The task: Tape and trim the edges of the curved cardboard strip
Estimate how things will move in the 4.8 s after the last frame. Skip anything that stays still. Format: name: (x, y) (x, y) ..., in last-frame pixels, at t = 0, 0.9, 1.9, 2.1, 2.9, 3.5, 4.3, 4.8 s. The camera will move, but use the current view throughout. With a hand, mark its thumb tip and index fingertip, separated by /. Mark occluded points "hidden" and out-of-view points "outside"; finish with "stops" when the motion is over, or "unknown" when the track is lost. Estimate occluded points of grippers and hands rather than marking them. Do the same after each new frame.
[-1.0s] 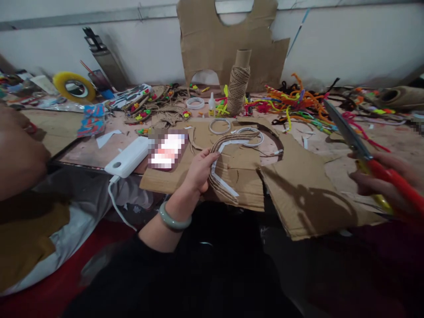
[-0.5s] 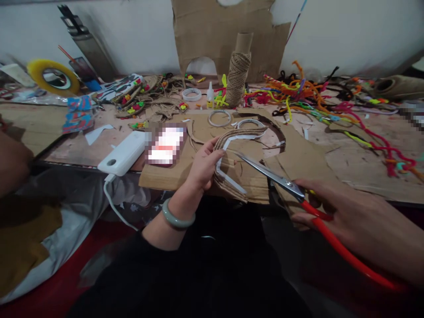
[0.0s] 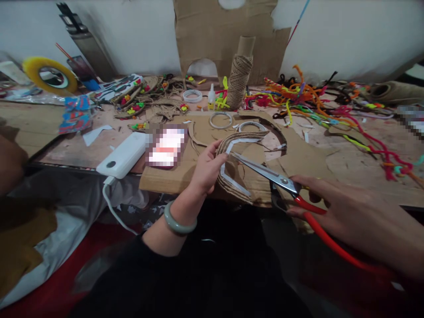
curved cardboard strip with twine edge and white tape: (229, 163) (231, 157) (244, 133) (253, 121) (256, 114) (261, 124) (249, 116) (261, 127)
large scissors with red and yellow handles: (300, 196) (295, 191) (327, 152) (332, 145) (340, 147) stops
left hand: (230, 154)/(227, 141) (232, 153)/(230, 143) (243, 129)/(242, 119) (253, 118)/(253, 110) (253, 112)/(253, 113) (261, 111)/(255, 117) (237, 100)/(236, 103) (260, 113)/(256, 117)

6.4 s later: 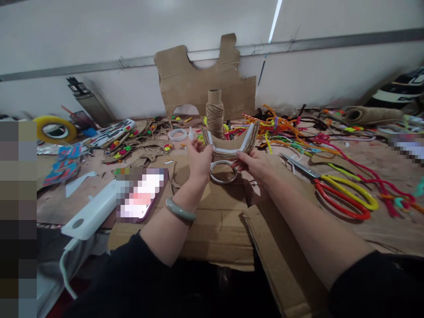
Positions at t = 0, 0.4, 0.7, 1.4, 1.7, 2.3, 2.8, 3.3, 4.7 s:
left hand: (210, 146)/(204, 142) (230, 156)/(231, 156) (228, 155)/(230, 157) (227, 155)/(229, 158) (227, 155)/(229, 157) (225, 155)/(228, 158) stops
right hand: (232, 154)/(232, 157) (230, 153)/(233, 157) (230, 159)/(230, 160) (228, 161)/(228, 164) stops

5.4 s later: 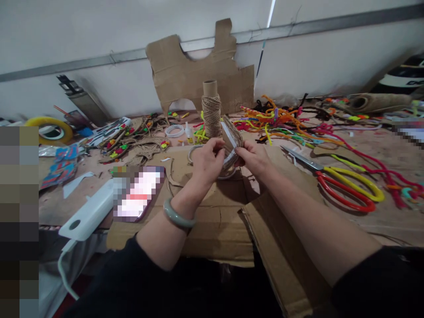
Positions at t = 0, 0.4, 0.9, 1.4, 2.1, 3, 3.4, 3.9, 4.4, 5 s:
curved cardboard strip with twine edge and white tape: (230, 146) (227, 145) (226, 143) (226, 142) (225, 148) (219, 166) (221, 168) (224, 162) (228, 151) (230, 139)
left hand: (221, 150)/(225, 147) (219, 149)/(222, 146) (221, 152)/(223, 144) (221, 151)/(223, 141) (228, 151)/(223, 154) (213, 135)/(213, 140) (211, 137)/(213, 139) (217, 136)/(216, 144) (222, 145)/(217, 144) (226, 151)/(227, 153)
right hand: (233, 150)/(234, 151) (229, 155)/(229, 153) (226, 155)/(226, 155) (227, 155)/(226, 153) (230, 150)/(231, 152) (223, 161)/(228, 165) (222, 156)/(229, 161) (228, 149)/(231, 156) (231, 148)/(234, 152) (229, 157)/(228, 151)

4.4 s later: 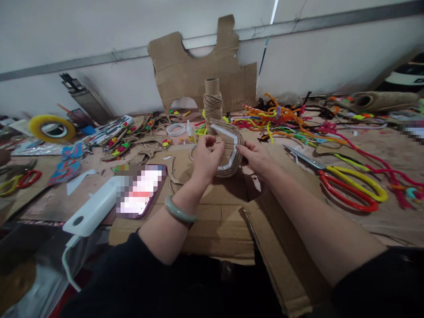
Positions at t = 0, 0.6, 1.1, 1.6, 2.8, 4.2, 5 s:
curved cardboard strip with twine edge and white tape: (229, 149) (232, 138) (230, 136) (229, 137) (233, 135) (233, 132) (226, 140)
left hand: (223, 143)/(219, 143) (228, 149)/(228, 151) (226, 150)/(227, 153) (223, 149)/(226, 154) (226, 148)/(227, 151) (219, 145)/(222, 145) (224, 145)/(221, 143)
right hand: (233, 147)/(235, 151) (231, 156)/(229, 149) (229, 156)/(228, 153) (229, 157)/(228, 155) (230, 152)/(230, 149) stops

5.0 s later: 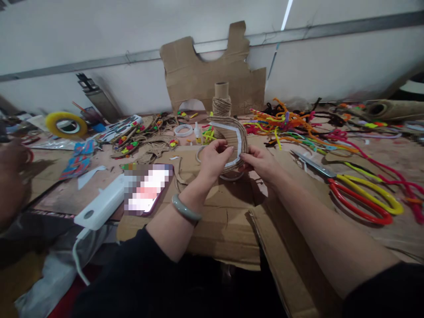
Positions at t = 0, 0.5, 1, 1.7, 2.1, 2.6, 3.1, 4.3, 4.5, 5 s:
curved cardboard strip with twine edge and white tape: (234, 143) (239, 140) (237, 140) (237, 137) (237, 139) (235, 138) (234, 140) (241, 132) (238, 135) (238, 136)
left hand: (232, 148)/(229, 146) (239, 154)/(240, 157) (238, 154)/(239, 156) (233, 153)/(235, 156) (233, 154)/(234, 157) (233, 153)/(234, 156) (232, 155)/(235, 158) (228, 147)/(231, 149) (236, 151)/(237, 153) (233, 152)/(235, 154)

